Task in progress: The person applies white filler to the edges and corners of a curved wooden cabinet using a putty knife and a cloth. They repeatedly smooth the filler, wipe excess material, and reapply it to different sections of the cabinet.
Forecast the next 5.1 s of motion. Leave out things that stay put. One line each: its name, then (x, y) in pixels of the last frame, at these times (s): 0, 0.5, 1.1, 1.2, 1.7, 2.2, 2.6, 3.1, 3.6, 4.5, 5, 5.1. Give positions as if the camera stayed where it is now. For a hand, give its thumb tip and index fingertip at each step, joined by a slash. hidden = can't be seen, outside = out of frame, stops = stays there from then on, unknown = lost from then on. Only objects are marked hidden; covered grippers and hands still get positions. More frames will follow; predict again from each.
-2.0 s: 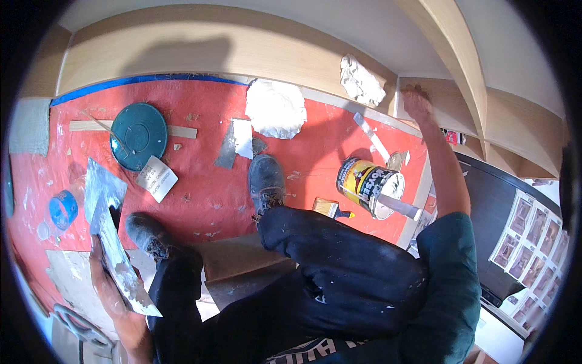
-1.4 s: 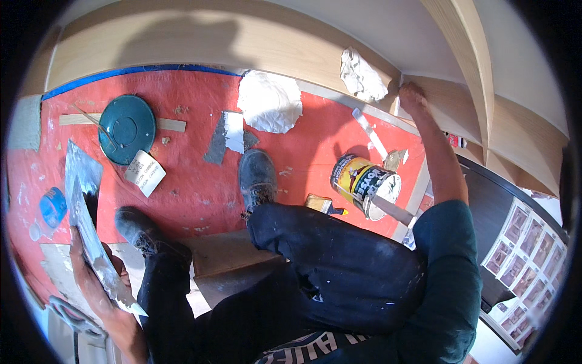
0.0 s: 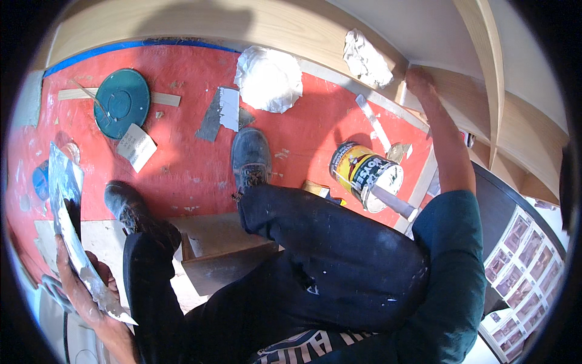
pair of metal putty knives: (73, 232) (63, 200) (126, 164) (120, 172) (116, 175) (116, 185) (116, 180) (127, 172) (135, 171) (137, 174) (136, 173) (127, 178)
left hand: (59, 235)/(67, 232) (52, 211)/(58, 209) (89, 165)/(113, 156) (85, 177)/(104, 164) (89, 201)/(95, 172) (86, 187)/(101, 172) (86, 189)/(96, 171) (93, 176)/(110, 162) (100, 172)/(122, 156) (100, 180)/(121, 166) (101, 173)/(122, 163) (91, 180)/(113, 166)
right hand: (412, 81)/(414, 80) (404, 121)/(405, 119) (418, 146)/(424, 128) (419, 147)/(429, 124) (428, 146)/(432, 121) (431, 139)/(436, 114) (416, 145)/(422, 121) (410, 135)/(410, 111) (408, 136)/(408, 111) (406, 132)/(406, 106) (403, 140)/(402, 116) (402, 133)/(403, 110)

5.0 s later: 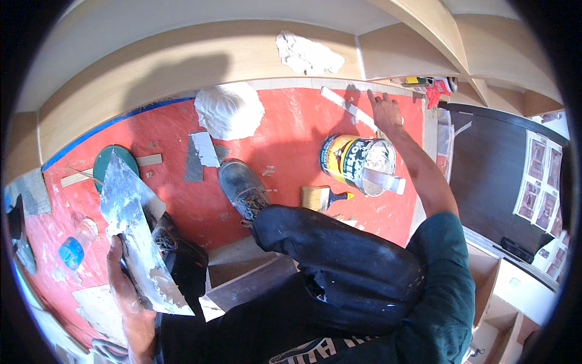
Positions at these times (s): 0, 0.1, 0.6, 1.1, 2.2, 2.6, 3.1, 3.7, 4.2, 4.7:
pair of metal putty knives: (135, 233) (130, 239) (134, 226) (151, 228) (144, 242) (145, 235) (140, 237) (138, 238) (137, 240) (141, 237)
left hand: (109, 242)/(123, 229) (104, 248)/(117, 233) (107, 220)/(129, 214) (124, 226)/(145, 220) (122, 251)/(138, 236) (115, 241)/(131, 233) (114, 245)/(128, 230) stops
right hand: (379, 110)/(368, 87) (374, 104)/(365, 81) (350, 89)/(350, 68) (365, 94)/(368, 75) (394, 112)/(400, 84) (427, 93)/(441, 68) (424, 99)/(427, 74) (409, 96)/(409, 70) (409, 97)/(405, 71) (400, 96)/(395, 72)

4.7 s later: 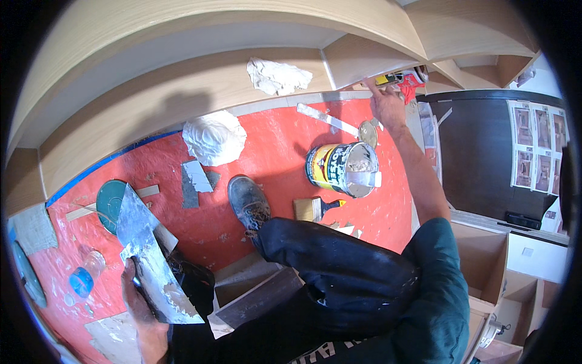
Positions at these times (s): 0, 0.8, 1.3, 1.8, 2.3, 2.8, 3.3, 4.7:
pair of metal putty knives: (149, 255) (146, 259) (146, 258) (145, 259) (143, 257) (141, 257) (136, 224) (125, 225)
left hand: (122, 265)/(137, 253) (119, 266)/(132, 253) (120, 267)/(133, 254) (121, 264)/(132, 252) (120, 260)/(130, 250) (120, 262)/(129, 251) (106, 229)/(128, 211) (98, 235)/(117, 212)
right hand: (375, 99)/(366, 78) (410, 88)/(409, 64) (407, 87)/(406, 66) (416, 86)/(415, 62) (412, 85)/(413, 62) (401, 90)/(402, 67) (432, 90)/(431, 60) (438, 90)/(435, 60)

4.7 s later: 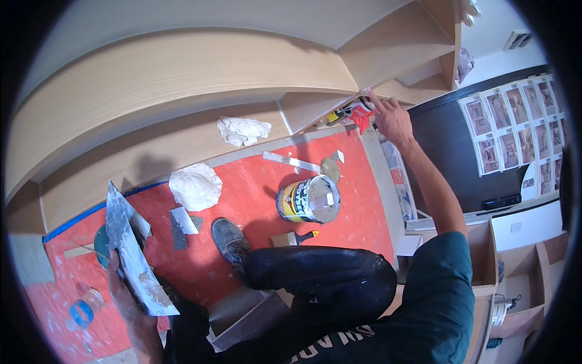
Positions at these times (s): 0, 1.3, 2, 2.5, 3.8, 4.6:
pair of metal putty knives: (131, 252) (131, 259) (213, 216) (231, 167) (189, 181) (235, 188)
left hand: (108, 257)/(123, 242) (110, 259)/(126, 241) (194, 197)/(203, 188) (225, 147)/(244, 146) (147, 168)/(192, 136) (203, 169)/(226, 161)
right hand: (379, 114)/(370, 90) (368, 113)/(362, 94) (331, 212)/(343, 138) (318, 231)/(321, 190) (315, 260)/(320, 195) (355, 158)/(360, 143)

